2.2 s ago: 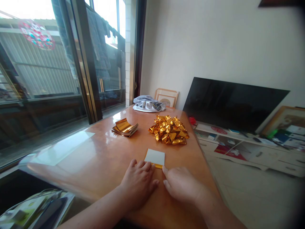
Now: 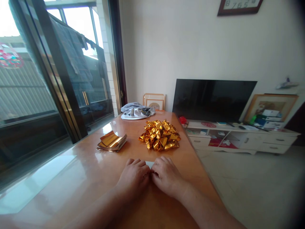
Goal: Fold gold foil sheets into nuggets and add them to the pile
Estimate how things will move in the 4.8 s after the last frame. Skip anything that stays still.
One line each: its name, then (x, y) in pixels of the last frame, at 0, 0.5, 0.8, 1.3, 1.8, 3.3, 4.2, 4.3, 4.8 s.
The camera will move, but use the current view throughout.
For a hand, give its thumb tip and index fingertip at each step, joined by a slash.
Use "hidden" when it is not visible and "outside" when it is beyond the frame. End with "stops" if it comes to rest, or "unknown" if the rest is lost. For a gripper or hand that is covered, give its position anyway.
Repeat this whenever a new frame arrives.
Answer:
gold foil sheet with white backing: (150, 165) (150, 166) (150, 167) (152, 164) (149, 167) (144, 179) (143, 174) (143, 174) (145, 173)
left hand: (149, 175)/(148, 178) (146, 173)/(145, 178) (147, 174)/(144, 179) (134, 164)/(135, 163) (140, 162)/(140, 163) (138, 169)/(143, 169) (136, 168)/(140, 169) (137, 167)/(141, 171) (139, 175)/(141, 174)
right hand: (153, 173)/(154, 175) (159, 169)/(159, 169) (153, 174)/(155, 178) (159, 166)/(161, 171) (157, 166)/(155, 167) (158, 184)/(150, 181) (152, 176)/(153, 182) (152, 176)/(154, 181) (152, 170)/(155, 173)

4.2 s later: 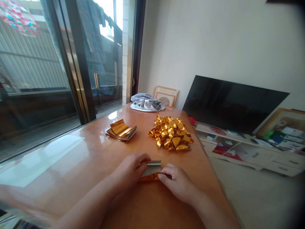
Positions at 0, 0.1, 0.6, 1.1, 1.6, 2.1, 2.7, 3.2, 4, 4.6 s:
left hand: (145, 164)/(150, 166) (147, 164)/(150, 168) (147, 171)/(150, 170) (147, 170)/(150, 169) (147, 170)/(150, 169) (150, 171)/(152, 173) (151, 172)/(152, 173) (146, 168)/(151, 168) (136, 171)/(142, 166) (143, 173)/(147, 177)
right hand: (161, 175)/(161, 181) (161, 175)/(162, 181) (161, 169)/(163, 172) (155, 187)/(152, 177) (154, 189)/(153, 174) (154, 191)/(153, 174) (154, 191)/(154, 172) (152, 189)/(153, 173) (150, 189)/(151, 175) (150, 190)/(151, 173)

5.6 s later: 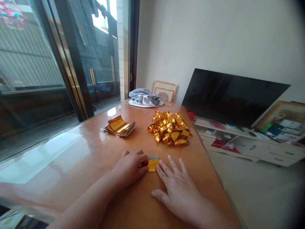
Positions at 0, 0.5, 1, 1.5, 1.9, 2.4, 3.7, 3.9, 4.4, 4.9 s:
gold foil sheet with white backing: (153, 164) (152, 164) (151, 164) (151, 164) (151, 165) (150, 166) (146, 161) stops
left hand: (147, 168)/(146, 167) (148, 169)/(147, 166) (140, 169)/(148, 167) (139, 169)/(148, 166) (141, 169)/(149, 166) (142, 167)/(149, 165) (138, 164)/(144, 162) (137, 167)/(143, 164) (136, 164)/(142, 162) (139, 162)/(142, 161)
right hand: (152, 193)/(155, 166) (157, 181)/(156, 164) (158, 182)/(152, 171) (160, 182)/(151, 169) (158, 183)/(147, 170) (157, 188)/(140, 172) (147, 166)/(147, 168) (146, 165)/(146, 167) (148, 163)/(146, 165) (150, 164)/(149, 165)

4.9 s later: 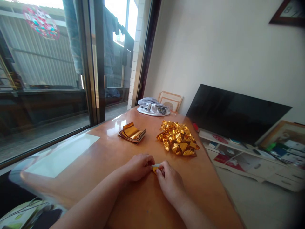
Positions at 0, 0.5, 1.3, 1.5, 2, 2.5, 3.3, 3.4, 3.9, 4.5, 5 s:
gold foil sheet with white backing: (155, 168) (161, 169) (161, 169) (161, 168) (163, 169) stops
left hand: (151, 168)/(154, 167) (151, 167)/(152, 169) (150, 167)/(151, 169) (150, 167)/(151, 169) (152, 170)/(157, 174) (152, 170)/(157, 174) (152, 170)/(155, 170) (150, 169)/(154, 168) (146, 167)/(152, 162) (156, 171)/(158, 176) (158, 175)/(157, 176)
right hand: (160, 171)/(160, 172) (161, 178)/(156, 172) (160, 180)/(156, 172) (160, 180)/(155, 172) (161, 181)/(157, 175) (160, 186)/(157, 176) (163, 190)/(160, 186) (163, 191)/(160, 186) (163, 191)/(160, 186) (163, 191)/(160, 186) (175, 167)/(171, 160)

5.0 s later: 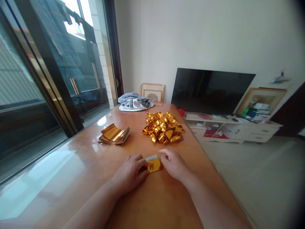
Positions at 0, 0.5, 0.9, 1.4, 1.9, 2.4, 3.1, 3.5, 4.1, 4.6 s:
right hand: (164, 157)/(159, 152) (158, 156)/(155, 147) (159, 155)/(155, 147) (166, 167)/(158, 164) (161, 167)/(156, 167) (157, 165)/(156, 165) (154, 164)/(159, 162) (160, 161)/(160, 161) (159, 162)/(160, 163) (161, 162)/(161, 163)

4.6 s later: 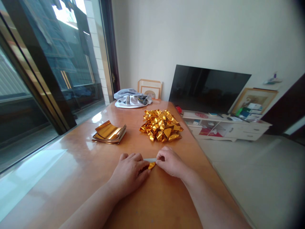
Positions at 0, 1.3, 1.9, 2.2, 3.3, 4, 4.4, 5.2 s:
right hand: (159, 161)/(159, 163) (158, 161)/(160, 161) (159, 159)/(158, 159) (155, 164)/(154, 166) (149, 175)/(153, 168) (156, 160)/(156, 159) (155, 163)/(154, 162) (153, 168)/(154, 168)

